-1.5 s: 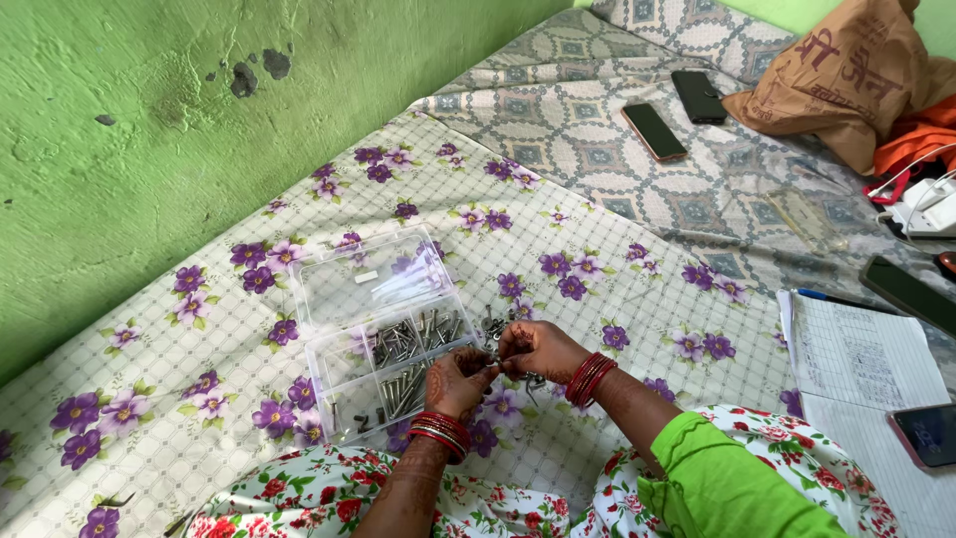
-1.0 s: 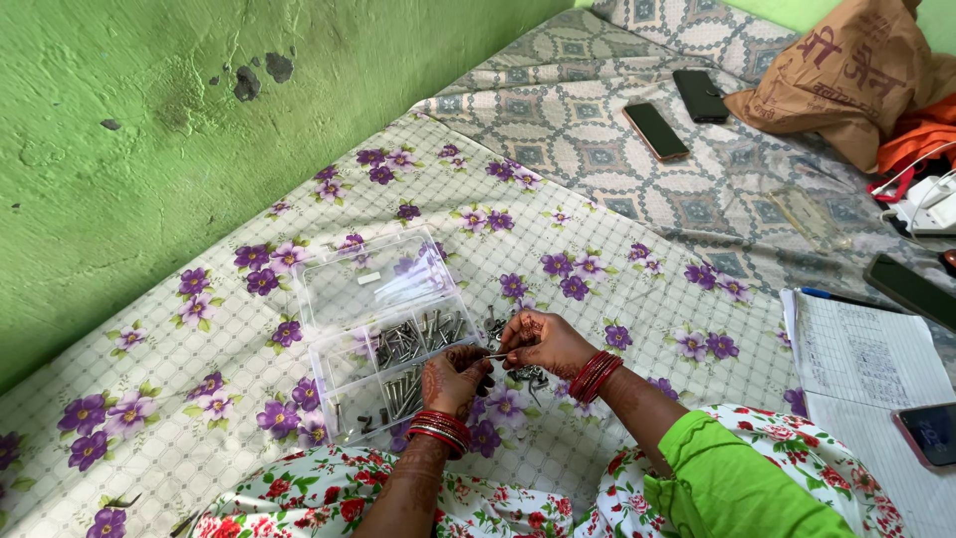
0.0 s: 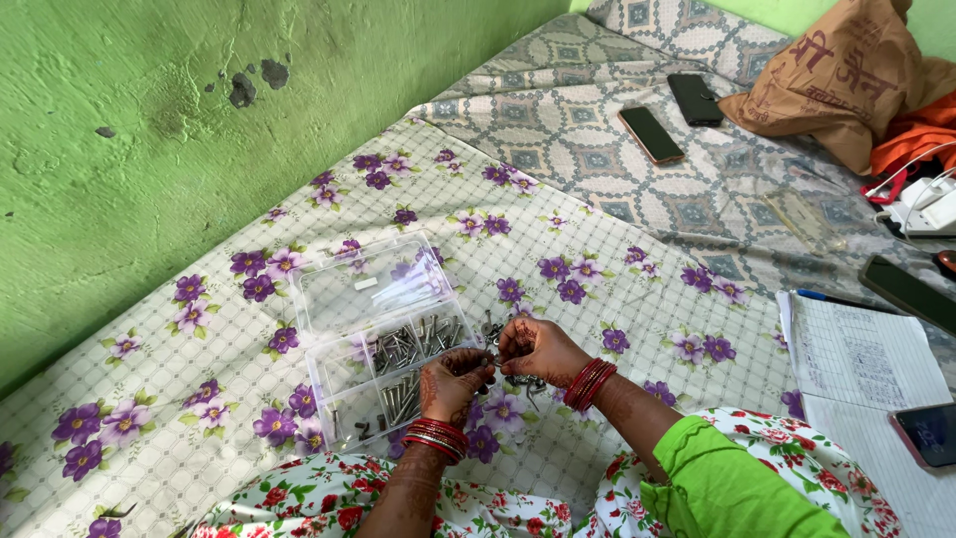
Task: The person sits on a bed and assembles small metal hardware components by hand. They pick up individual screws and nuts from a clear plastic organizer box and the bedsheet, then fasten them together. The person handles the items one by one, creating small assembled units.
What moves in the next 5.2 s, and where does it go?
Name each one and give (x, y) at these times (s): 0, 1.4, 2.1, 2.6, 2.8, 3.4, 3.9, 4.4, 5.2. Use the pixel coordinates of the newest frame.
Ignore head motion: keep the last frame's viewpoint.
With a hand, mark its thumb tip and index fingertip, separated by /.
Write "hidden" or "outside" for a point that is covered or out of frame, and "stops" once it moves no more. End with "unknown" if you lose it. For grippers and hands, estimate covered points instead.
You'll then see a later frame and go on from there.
left hand: (490, 367)/(489, 358) (488, 364)/(489, 361) (467, 362)/(462, 349) (447, 359)/(446, 347) (417, 348)/(417, 334) (334, 356)/(335, 341) (388, 356)/(397, 333) (396, 371)/(411, 354) (490, 415)/(509, 403)
right hand: (501, 369)/(503, 349) (503, 364)/(502, 341) (502, 369)/(501, 356) (509, 361)/(507, 352) (516, 352)/(515, 344) (550, 320)/(548, 315) (549, 331)/(546, 325) (541, 340)/(536, 334) (533, 364)/(521, 366)

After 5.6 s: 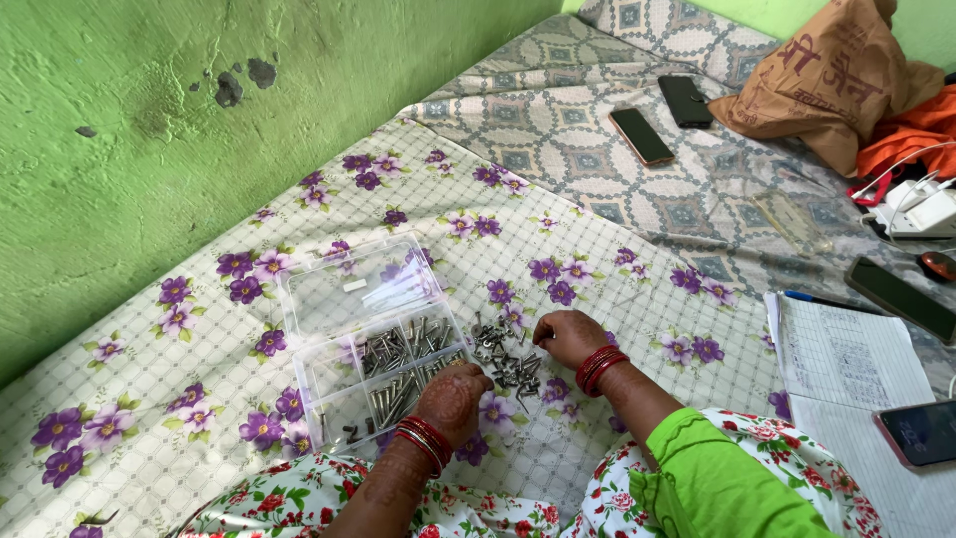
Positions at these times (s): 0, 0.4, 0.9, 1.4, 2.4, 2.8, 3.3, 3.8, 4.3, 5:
left hand: (467, 405)/(490, 388) (466, 406)/(493, 388) (458, 393)/(480, 380) (462, 396)/(482, 380) (468, 387)/(484, 373) (477, 367)/(473, 356) (480, 368)/(478, 357) (481, 365)/(476, 356) (478, 361)/(473, 353) (474, 367)/(477, 362)
right hand: (543, 342)/(537, 343) (533, 353)/(519, 350) (538, 358)/(529, 353) (532, 351)/(517, 349) (513, 360)/(509, 358) (484, 357)/(488, 340) (483, 362)/(487, 336) (483, 361)/(484, 336) (485, 357)/(488, 335) (480, 364)/(478, 342)

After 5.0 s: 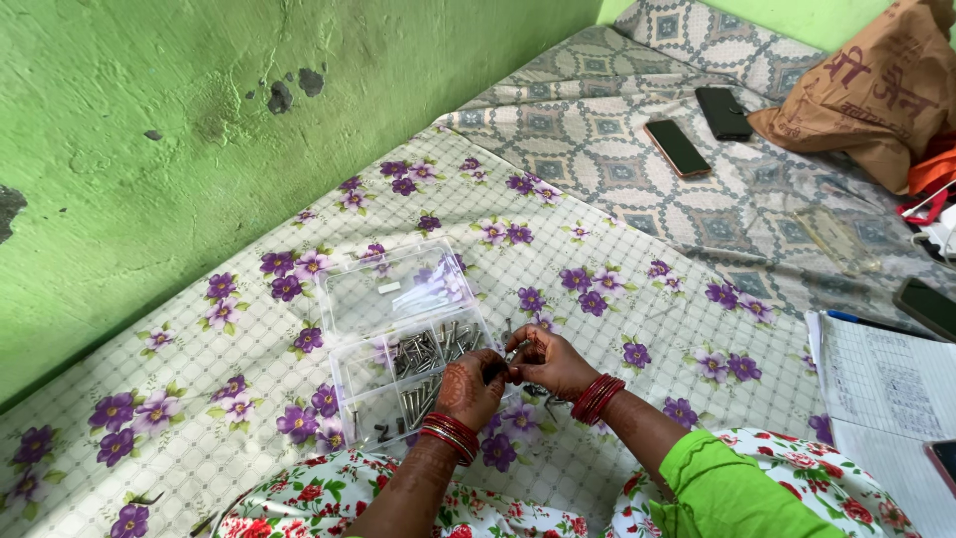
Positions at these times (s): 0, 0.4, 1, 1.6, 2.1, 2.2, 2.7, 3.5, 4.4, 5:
long silver screw: (517, 350) (515, 352) (557, 309) (554, 311) (552, 316) (552, 316) (543, 327) (515, 365) hidden hidden
left hand: (503, 374)/(506, 369) (507, 376)/(508, 372) (392, 328)/(393, 322) (362, 359)/(360, 361) (395, 361)/(394, 355) (400, 361)/(400, 356) (397, 358)/(394, 350) (401, 359)/(398, 353) (405, 357)/(405, 347) (470, 362)/(468, 353)
right hand: (509, 371)/(508, 349) (508, 373)/(506, 350) (554, 319)/(552, 302) (558, 317)/(554, 304) (558, 320)/(555, 308) (558, 320)/(554, 308) (548, 329)/(546, 317) (521, 368)/(516, 358) (511, 388)/(504, 377) (494, 368)/(488, 356)

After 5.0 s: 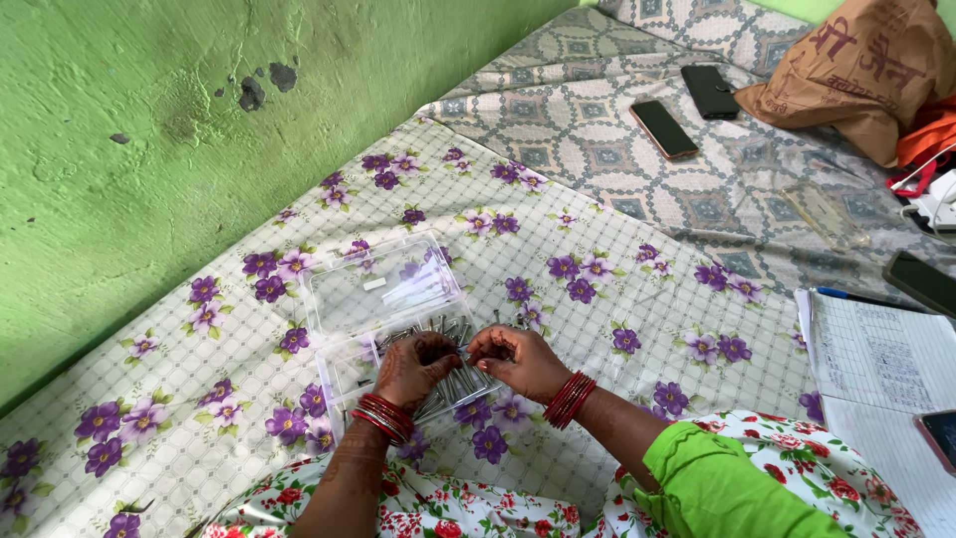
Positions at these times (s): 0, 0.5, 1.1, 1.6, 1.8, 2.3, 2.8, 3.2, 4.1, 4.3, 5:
left hand: (455, 359)/(453, 349) (479, 367)/(472, 355) (355, 356)/(361, 350) (383, 358)/(375, 346) (383, 356)/(379, 346) (386, 359)/(378, 345) (364, 343)/(363, 336) (384, 357)/(381, 348) (384, 358)/(380, 352) (389, 358)/(385, 349) (394, 355)/(374, 354)
right hand: (478, 364)/(472, 352) (477, 363)/(481, 355) (494, 348)/(489, 346) (491, 358)/(490, 355) (490, 362)/(490, 360) (491, 365)/(490, 361) (491, 365)/(491, 361) (493, 369)/(491, 363) stops

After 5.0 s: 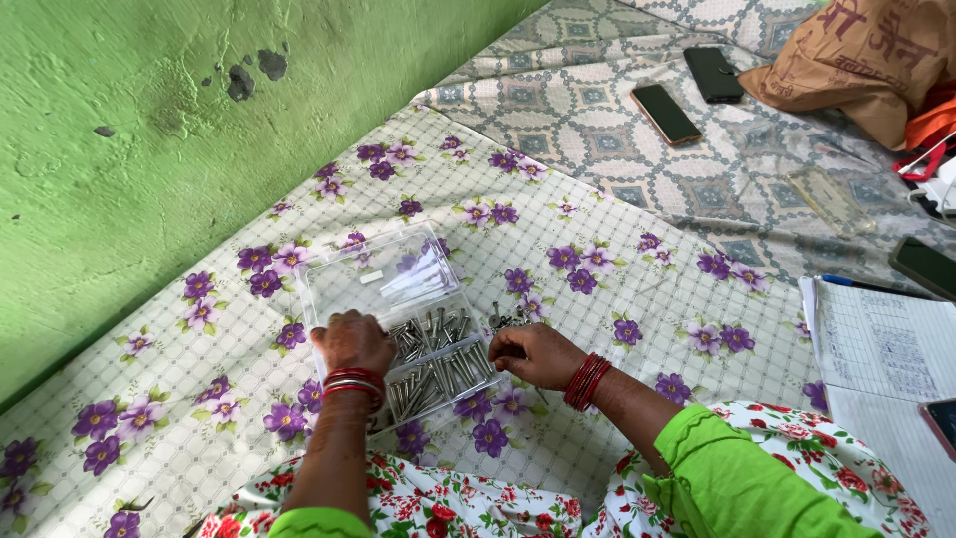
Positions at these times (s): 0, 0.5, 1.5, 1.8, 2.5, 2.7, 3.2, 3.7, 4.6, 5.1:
left hand: (394, 347)/(374, 347) (350, 348)/(353, 350) (334, 363)/(329, 356) (338, 352)/(349, 341) (379, 352)/(378, 347) (388, 353)/(414, 335) (393, 346)/(408, 335) (396, 345)/(394, 339) (386, 327)/(386, 335) (404, 344)/(407, 334)

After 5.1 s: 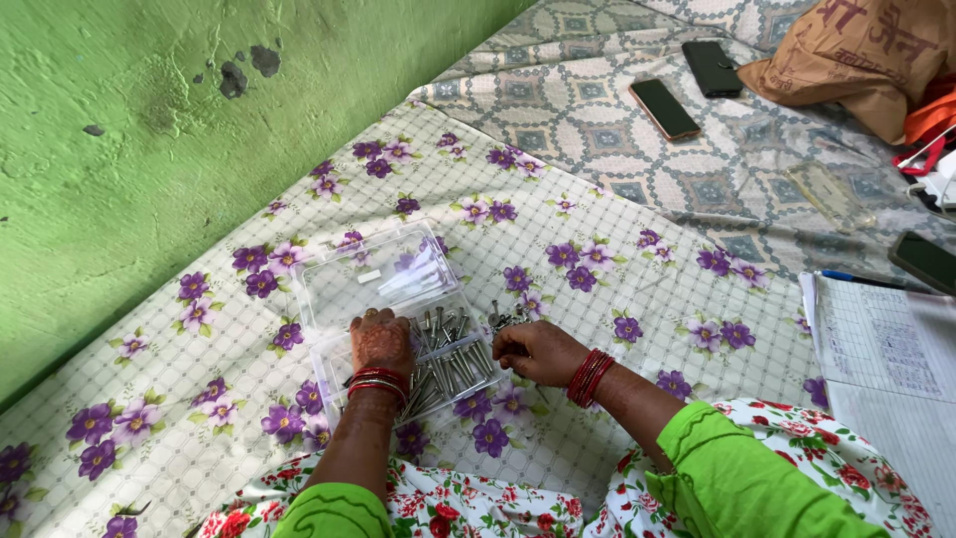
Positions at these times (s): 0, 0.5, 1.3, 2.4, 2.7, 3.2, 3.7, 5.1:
left hand: (401, 344)/(404, 334) (406, 339)/(401, 334) (384, 355)/(388, 354) (372, 345)/(384, 333) (387, 352)/(398, 337) (379, 350)/(387, 349) (376, 358)/(390, 346) (468, 371)/(476, 357)
right hand: (502, 361)/(498, 357) (503, 362)/(499, 356) (503, 361)/(499, 356) (506, 360)/(499, 354) (506, 361)/(501, 355) (514, 347)/(511, 344) (565, 311)/(560, 308) (553, 358)/(544, 352)

